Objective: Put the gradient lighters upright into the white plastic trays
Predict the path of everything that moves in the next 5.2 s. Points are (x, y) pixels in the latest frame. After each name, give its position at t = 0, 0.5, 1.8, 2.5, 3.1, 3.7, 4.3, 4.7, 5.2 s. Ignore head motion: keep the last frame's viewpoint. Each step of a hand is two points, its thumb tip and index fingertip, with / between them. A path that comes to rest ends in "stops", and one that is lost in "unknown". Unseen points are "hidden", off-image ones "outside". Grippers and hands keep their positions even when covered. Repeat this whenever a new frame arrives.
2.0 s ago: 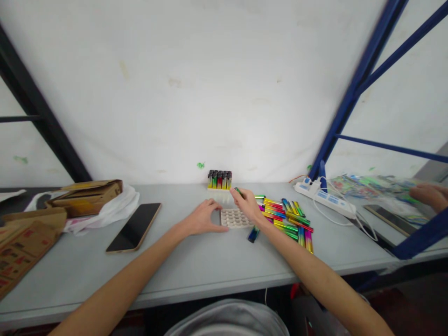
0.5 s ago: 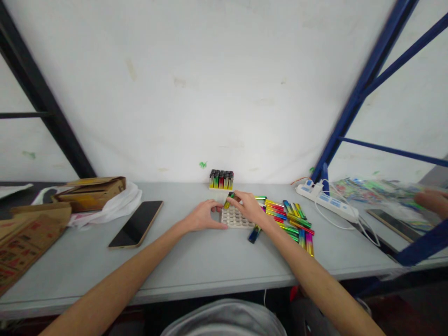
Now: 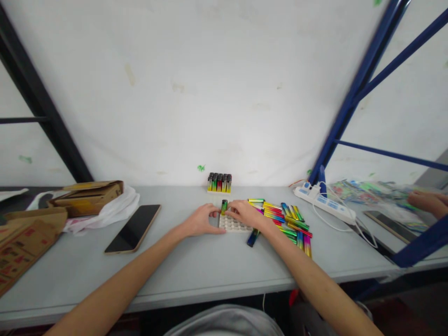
green-gold gradient lighter: (256, 201) (257, 200) hidden (240, 201) (226, 204) (222, 208) stops
silver-gold gradient lighter: hidden hidden hidden hidden hidden hidden (254, 203) (247, 194) (241, 200)
right hand: (225, 213)/(228, 215) (260, 202)/(258, 200) unknown

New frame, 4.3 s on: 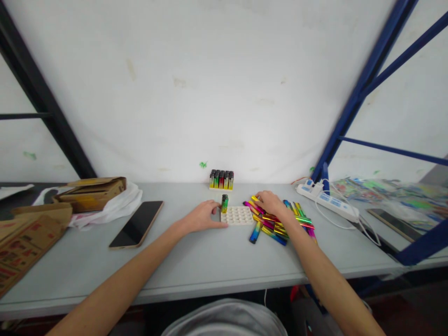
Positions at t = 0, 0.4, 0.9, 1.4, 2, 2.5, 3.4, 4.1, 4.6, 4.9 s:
silver-gold gradient lighter: (256, 200) (249, 191) (244, 197) (244, 196) (242, 198) (239, 199) (225, 210) stops
magenta-gold gradient lighter: hidden hidden hidden hidden hidden hidden hidden (254, 203) (252, 193) (249, 191)
right hand: (256, 201)/(256, 200) (245, 190)/(247, 187) (243, 188)/(236, 194) (243, 187)/(246, 202) (241, 192)/(244, 205) (239, 190)/(233, 199) (224, 208)/(228, 209) (249, 204)/(251, 204) (250, 193)/(250, 193) (244, 190)/(246, 193)

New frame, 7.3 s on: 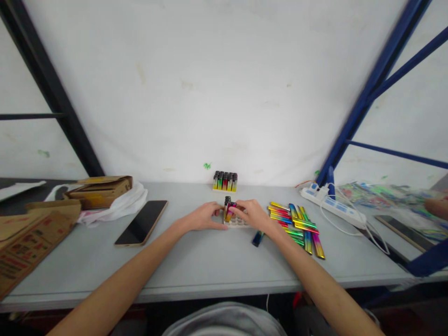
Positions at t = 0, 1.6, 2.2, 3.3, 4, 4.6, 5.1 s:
magenta-gold gradient lighter: hidden (252, 194) (251, 197) (238, 209) (228, 216) stops
right hand: (230, 209)/(235, 215) (246, 191)/(249, 202) (244, 195)/(248, 205) (233, 204)/(239, 210) (228, 219)/(231, 218) (274, 199)/(273, 196) (276, 204)/(275, 202)

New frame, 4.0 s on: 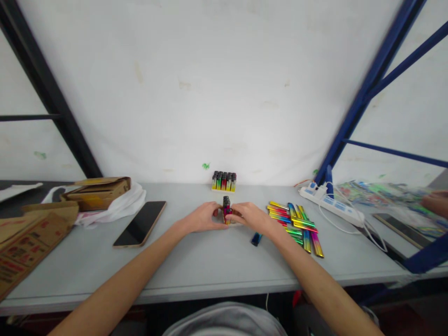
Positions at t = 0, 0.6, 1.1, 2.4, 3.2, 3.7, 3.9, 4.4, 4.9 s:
silver-gold gradient lighter: (276, 204) (276, 204) (274, 203) (248, 195) (247, 198) (240, 200) (238, 208) (234, 206) (234, 206)
right hand: (227, 219)/(230, 218) (273, 198)/(272, 196) (276, 204)/(274, 202) (242, 192)/(246, 204) (241, 196)/(246, 207) (236, 197)/(237, 204) (235, 199)/(241, 207) (231, 209)/(235, 211) (272, 205)/(271, 202)

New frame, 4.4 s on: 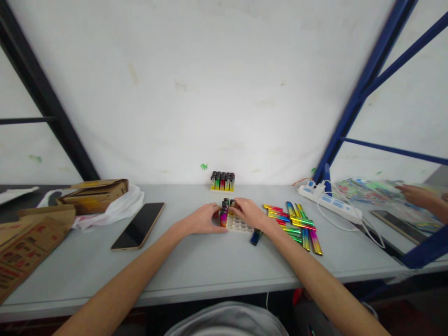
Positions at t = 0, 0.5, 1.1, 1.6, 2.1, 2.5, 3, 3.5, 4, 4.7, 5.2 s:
red-gold gradient lighter: (272, 208) (272, 208) (258, 189) (246, 193) (245, 200) (246, 199) (242, 202) (232, 209) stops
magenta-gold gradient lighter: hidden hidden hidden hidden hidden hidden hidden hidden (266, 223) (262, 221) (253, 199)
right hand: (229, 209)/(234, 211) (271, 204)/(270, 201) (255, 188)/(257, 192) (241, 191)/(242, 200) (239, 199)/(244, 207) (240, 198)/(245, 207) (237, 197)/(240, 204) (233, 209)/(235, 212) (254, 208)/(257, 207) (258, 219)/(259, 218) (245, 198)/(246, 195)

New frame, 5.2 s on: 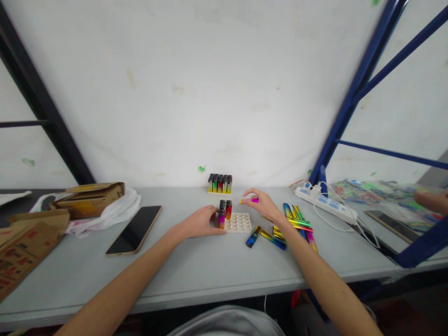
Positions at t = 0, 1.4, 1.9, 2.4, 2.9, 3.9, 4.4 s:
magenta-gold gradient lighter: (250, 201) (244, 202) (244, 200) (242, 211) (231, 213) (227, 214) (227, 214)
right hand: (243, 200)/(244, 198) (236, 200)/(242, 209) (237, 198)/(243, 207) (236, 206)/(244, 213) (231, 213)/(234, 217) (252, 201)/(258, 214) (247, 239)/(244, 234)

